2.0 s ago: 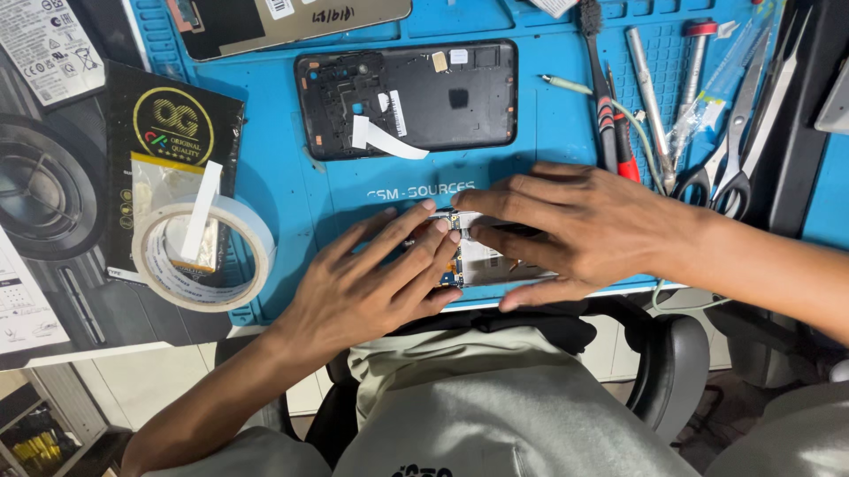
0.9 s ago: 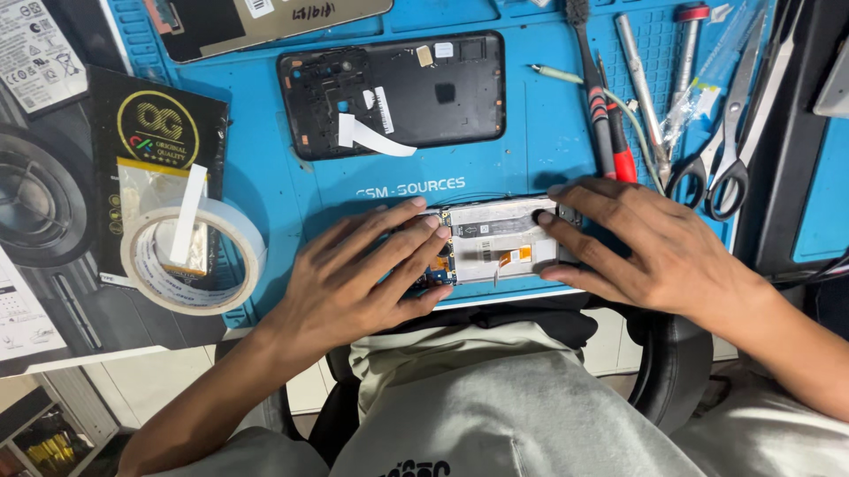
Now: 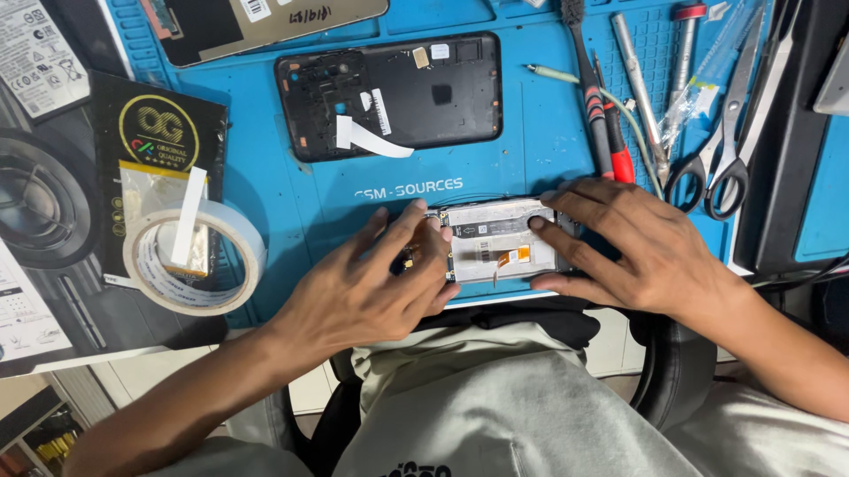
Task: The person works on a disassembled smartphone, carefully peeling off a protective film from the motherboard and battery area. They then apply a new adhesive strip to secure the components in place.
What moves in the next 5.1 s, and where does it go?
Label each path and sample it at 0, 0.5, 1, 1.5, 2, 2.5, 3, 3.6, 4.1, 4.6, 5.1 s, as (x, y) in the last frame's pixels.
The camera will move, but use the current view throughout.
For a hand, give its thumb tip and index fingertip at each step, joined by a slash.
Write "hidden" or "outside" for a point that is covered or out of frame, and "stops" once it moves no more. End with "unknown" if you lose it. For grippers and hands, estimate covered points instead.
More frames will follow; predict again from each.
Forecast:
left hand: (457, 288)/(427, 234) (434, 278)/(432, 232) (445, 287)/(436, 229) (447, 289)/(432, 229) (446, 288)/(432, 228) (447, 289)/(427, 237) (453, 295)/(437, 232) (426, 275)/(434, 240) (434, 296)/(423, 246) stops
right hand: (535, 282)/(537, 222) (534, 282)/(535, 219) (533, 281)/(537, 222) (535, 283)/(537, 222) (534, 283)/(536, 221) (535, 284)/(536, 221) (536, 283)/(540, 224) (527, 305)/(525, 221) (480, 307)/(448, 234) (492, 307)/(459, 235) (489, 304)/(458, 234)

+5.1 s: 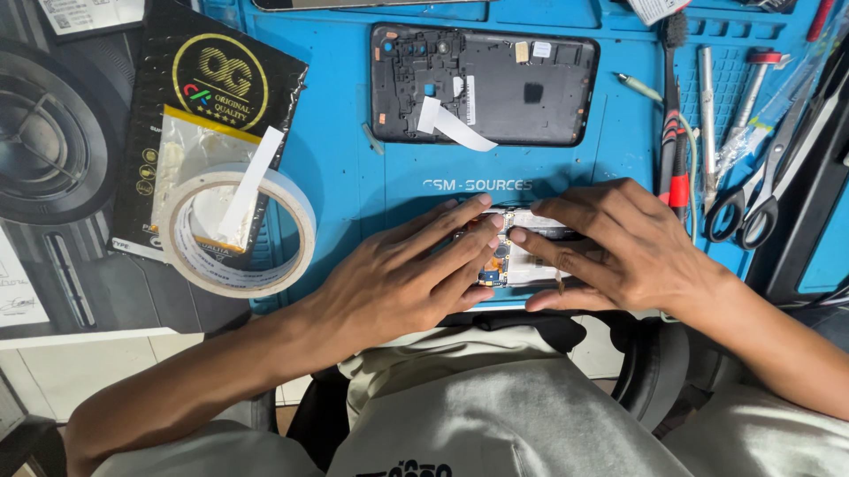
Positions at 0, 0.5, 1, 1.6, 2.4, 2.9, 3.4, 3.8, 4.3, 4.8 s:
left hand: (488, 295)/(481, 246) (488, 296)/(481, 245) (484, 298)/(480, 245) (485, 298)/(484, 242) (486, 296)/(480, 247) (473, 300)/(485, 243) (496, 272)/(487, 252) (502, 247)/(495, 235) (498, 251)/(503, 230) (489, 230)/(482, 213)
right hand: (533, 307)/(518, 234) (526, 287)/(518, 233) (523, 286)/(520, 238) (523, 284)/(514, 230) (525, 285)/(520, 230) (503, 303)/(530, 255) (530, 311)/(548, 241) (509, 299)/(518, 223) (515, 312)/(525, 223) (567, 239)/(513, 225)

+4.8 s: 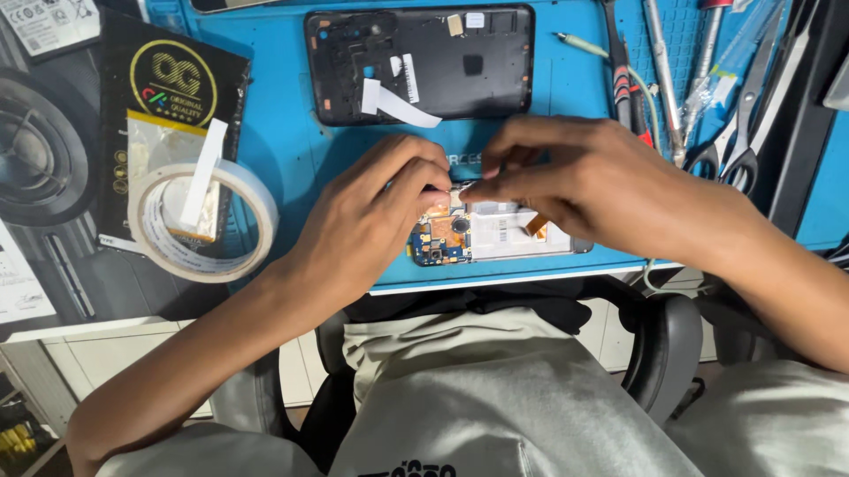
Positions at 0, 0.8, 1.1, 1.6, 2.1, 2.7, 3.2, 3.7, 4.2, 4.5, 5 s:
left hand: (447, 204)/(435, 187) (425, 204)/(441, 182) (426, 202)/(437, 185) (422, 204)/(436, 187) (427, 211)/(442, 199) (441, 234)/(459, 208) (447, 237)/(460, 214) (457, 244)/(459, 215) (456, 242)/(457, 215) (451, 243)/(457, 220) (447, 242)/(456, 218)
right hand: (528, 206)/(470, 196) (524, 213)/(479, 196) (518, 221)/(475, 205) (514, 228)/(459, 210) (515, 216)/(468, 195) (482, 231)/(485, 194) (477, 228)/(477, 201) (476, 230)/(475, 201) (473, 231)/(478, 197) (515, 231)/(507, 187) (640, 184)/(639, 165)

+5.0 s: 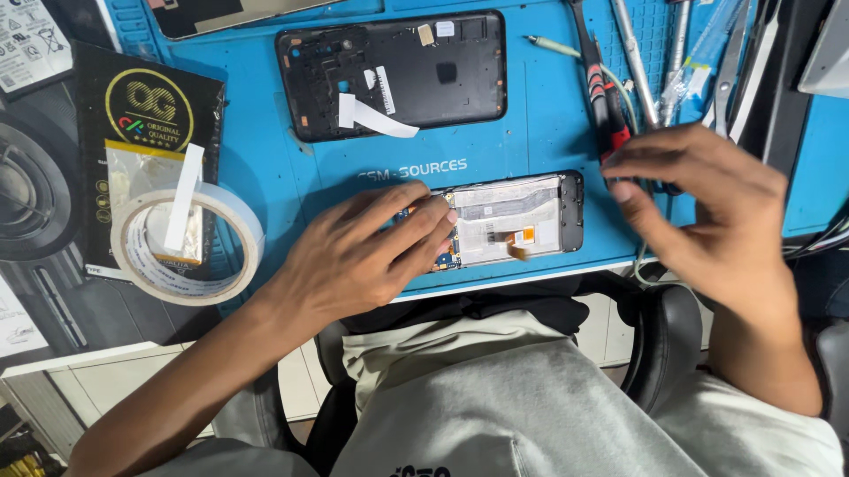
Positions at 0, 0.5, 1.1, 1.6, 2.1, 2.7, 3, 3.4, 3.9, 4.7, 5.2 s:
left hand: (433, 251)/(441, 227) (440, 239)/(443, 224) (440, 251)/(445, 224) (436, 247)/(439, 220) (440, 231)/(432, 213) (441, 229)/(425, 216) (437, 229)/(423, 217) (444, 249)/(450, 224) (454, 261)/(461, 220) (456, 264)/(453, 229) (461, 266)/(450, 227)
right hand: (619, 186)/(617, 167) (585, 215)/(584, 191) (574, 212)/(573, 185) (547, 214)/(552, 193) (470, 234)/(462, 204) (476, 232)/(456, 200) (488, 224)/(461, 209) (503, 224)/(468, 199) (514, 216)/(466, 198) (495, 233)/(482, 208) (501, 237)/(477, 218)

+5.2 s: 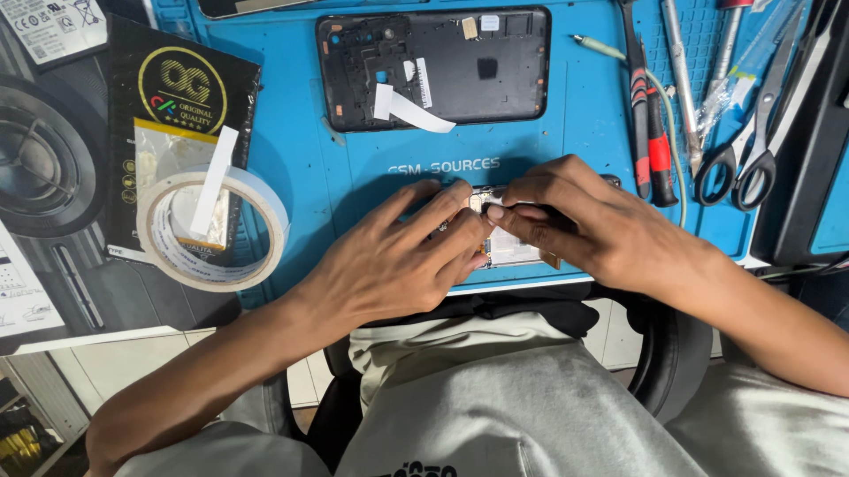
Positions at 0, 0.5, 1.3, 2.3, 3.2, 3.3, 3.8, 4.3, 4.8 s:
left hand: (483, 265)/(473, 225) (480, 261)/(475, 212) (477, 263)/(479, 212) (471, 246)/(476, 201) (471, 228)/(469, 212) (473, 231)/(458, 221) (497, 242)/(467, 224) (478, 236)/(470, 220) (458, 244)/(461, 217)
right hand: (525, 238)/(503, 218) (534, 242)/(503, 217) (525, 243)/(496, 205) (495, 233)/(498, 204) (494, 232)/(503, 201) (497, 232)/(507, 203) (500, 234)/(497, 196) (511, 233)/(502, 198) (496, 230)/(497, 196)

